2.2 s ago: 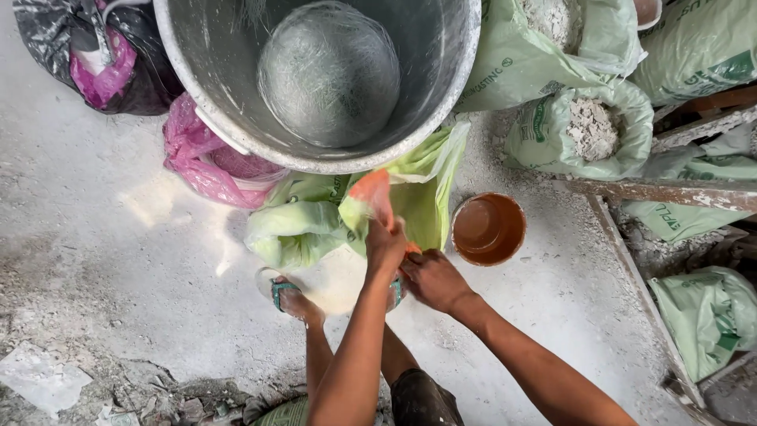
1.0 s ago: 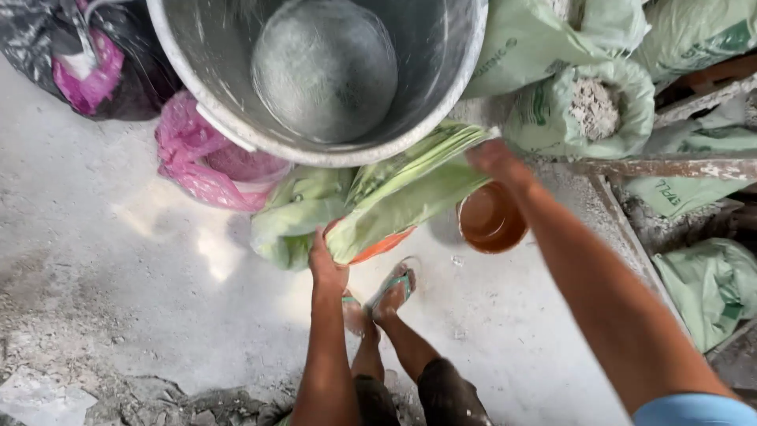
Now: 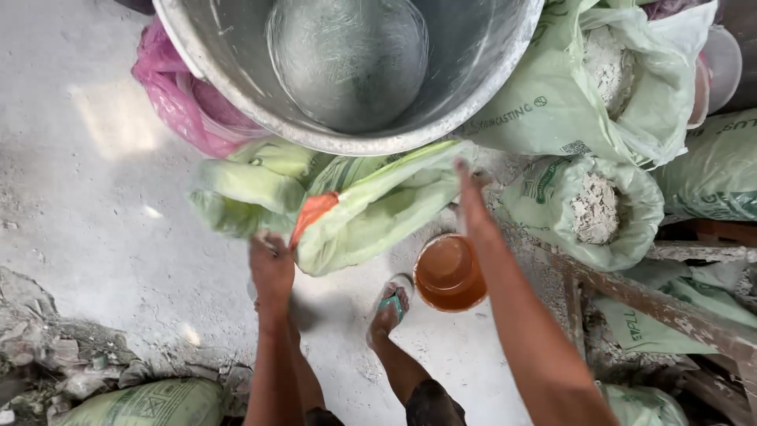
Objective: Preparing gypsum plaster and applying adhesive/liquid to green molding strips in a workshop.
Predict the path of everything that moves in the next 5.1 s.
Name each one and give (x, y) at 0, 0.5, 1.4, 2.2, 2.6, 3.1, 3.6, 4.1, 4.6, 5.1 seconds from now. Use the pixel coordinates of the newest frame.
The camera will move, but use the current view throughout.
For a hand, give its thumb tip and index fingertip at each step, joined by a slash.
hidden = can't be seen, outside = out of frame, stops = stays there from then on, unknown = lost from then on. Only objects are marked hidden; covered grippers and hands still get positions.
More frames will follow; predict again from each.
light green sack of gypsum powder: (378, 207) (387, 191) (377, 189) (384, 181) (397, 221) (377, 242) (372, 263) (384, 233) (388, 201) (393, 205)
left hand: (288, 231)/(288, 224) (285, 158)/(294, 170) (318, 211)/(322, 203) (342, 168)/(314, 154) (370, 241)/(369, 233) (325, 232)/(334, 221) (332, 245)/(338, 232) (320, 218)/(332, 205) (348, 188)/(347, 178) (354, 199)/(358, 192)
right hand: (463, 156)/(465, 164) (489, 181)/(478, 184) (457, 110)/(464, 104) (444, 193)/(466, 185) (449, 205)/(450, 202) (436, 244)/(443, 227) (430, 254)/(438, 236) (457, 226)/(471, 205) (453, 194)/(457, 183) (445, 214)/(456, 213)

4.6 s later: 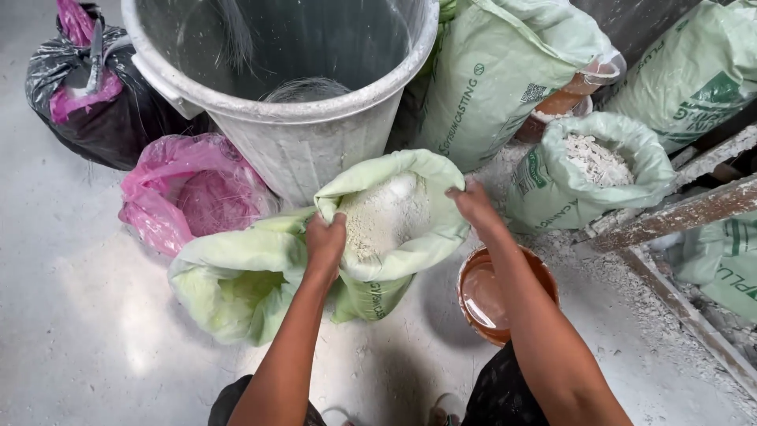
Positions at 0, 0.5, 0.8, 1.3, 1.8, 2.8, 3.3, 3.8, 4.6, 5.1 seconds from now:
light green sack of gypsum powder: (388, 222) (395, 223) (424, 251) (415, 246) (402, 213) (389, 227) (389, 227) (389, 227) (396, 226) (393, 234)
brown plastic mixing bucket: (505, 293) (505, 293) (505, 293) (505, 293) (505, 293) (505, 293) (501, 292) (476, 278) (478, 268) (478, 268)
left hand: (340, 212)/(336, 209) (349, 217)/(351, 215) (400, 272)/(402, 266) (354, 231)/(356, 224) (326, 206)/(329, 194) (433, 279)/(423, 262) (463, 309)/(457, 306) (439, 297)/(431, 293) (342, 235)/(315, 210) (334, 225)/(306, 200)
right hand: (447, 188)/(446, 181) (451, 212)/(462, 214) (466, 228)/(467, 232) (494, 204)/(473, 200) (508, 165)/(490, 161) (561, 280)/(579, 276) (534, 324)/(530, 315) (509, 295)/(511, 294) (374, 216)/(388, 200) (372, 235)/(387, 229)

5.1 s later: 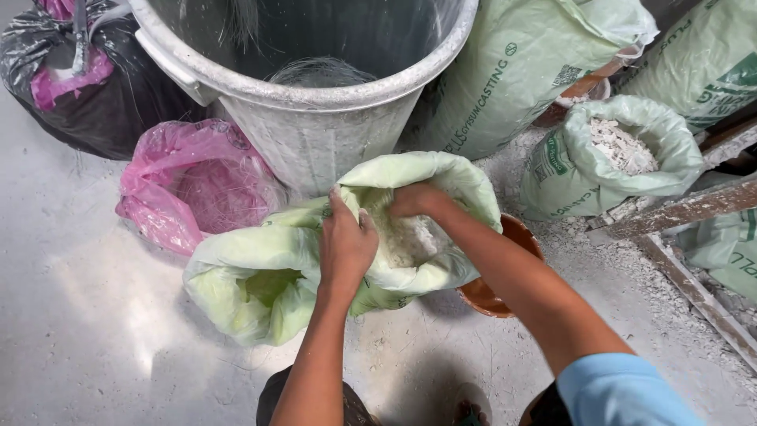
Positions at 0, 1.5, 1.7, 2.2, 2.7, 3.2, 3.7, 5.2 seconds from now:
light green sack of gypsum powder: (416, 222) (412, 227) (413, 226) (402, 218) (401, 222) (411, 226) (409, 226) (406, 223)
left hand: (361, 214)/(329, 188) (382, 209)/(344, 179) (384, 199)/(363, 162) (397, 200)/(377, 166) (380, 204)/(358, 170) (371, 215)/(364, 182) (374, 210)/(364, 177) (369, 204)/(338, 169)
right hand: (388, 223)/(402, 217) (430, 220)/(412, 222) (457, 210)/(438, 211) (516, 225)/(501, 226) (503, 231)/(496, 231) (375, 207)/(379, 200) (388, 254)/(391, 248) (513, 235)/(502, 230)

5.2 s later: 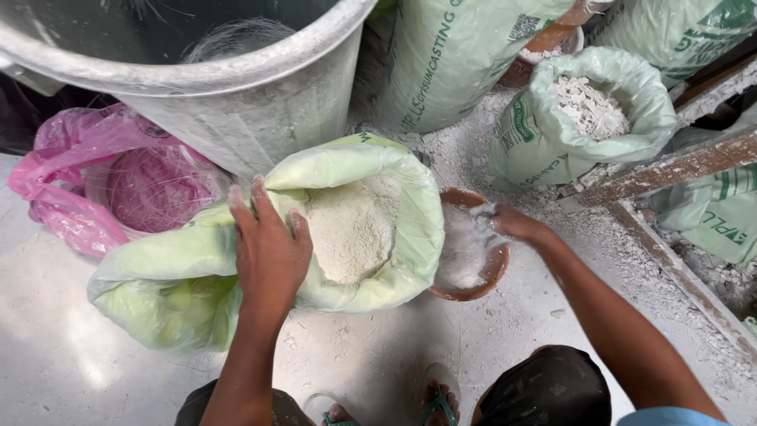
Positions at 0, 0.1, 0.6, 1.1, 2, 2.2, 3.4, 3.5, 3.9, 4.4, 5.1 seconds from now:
left hand: (297, 215)/(254, 177) (296, 218)/(247, 181) (299, 230)/(260, 188) (305, 225)/(263, 184) (289, 219)/(253, 176) (289, 220)/(254, 178) (296, 226)/(268, 193) (295, 227)/(268, 194) (301, 222)/(272, 191) (297, 218)/(259, 187) (299, 223)/(257, 188)
right hand: (480, 222)/(469, 216) (470, 207)/(455, 201) (354, 224)/(374, 210) (350, 238)/(345, 232) (480, 220)/(469, 216) (480, 217)/(466, 221) (349, 202)/(357, 187) (355, 218)/(358, 209) (343, 257)/(346, 258) (413, 215)/(398, 216) (480, 214)/(467, 218)

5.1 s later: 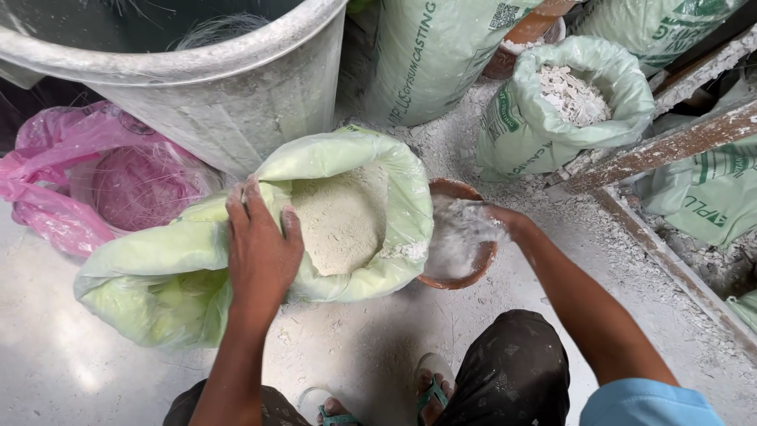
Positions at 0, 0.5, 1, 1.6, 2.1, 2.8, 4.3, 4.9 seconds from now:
light green sack of gypsum powder: (343, 217) (348, 213) (358, 201) (353, 206) (350, 207) (339, 212) (342, 210) (334, 206)
brown plastic mixing bucket: (454, 234) (454, 234) (454, 234) (454, 234) (454, 234) (454, 234) (454, 234) (442, 243)
left hand: (290, 211)/(247, 177) (295, 218)/(245, 186) (293, 209)/(272, 206) (294, 202)/(276, 197) (294, 194)/(268, 186) (294, 200)/(262, 184) (308, 198)/(265, 164) (437, 309)/(428, 313)
right hand: (470, 204)/(458, 209) (418, 205)/(427, 205) (346, 211)/(363, 191) (336, 241)/(350, 231) (367, 188)/(352, 199) (467, 218)/(458, 213) (404, 201)/(389, 202) (450, 231)/(451, 224)

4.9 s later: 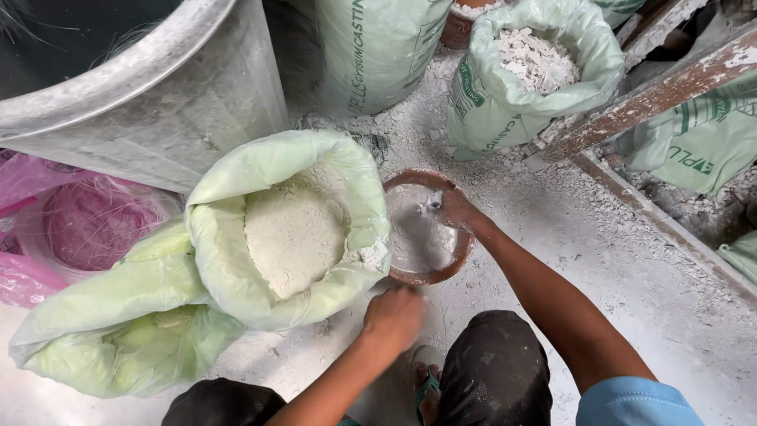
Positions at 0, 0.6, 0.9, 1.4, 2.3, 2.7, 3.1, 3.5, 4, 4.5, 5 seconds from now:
brown plastic mixing bucket: (421, 227) (426, 250) (480, 355) outside hidden outside stops
left hand: (417, 299)/(410, 303) (393, 284)/(378, 281) (425, 365)/(405, 359) unknown
right hand: (428, 213)/(429, 205) (468, 218)/(468, 214) (555, 329)/(553, 317) outside outside outside outside outside outside outside outside

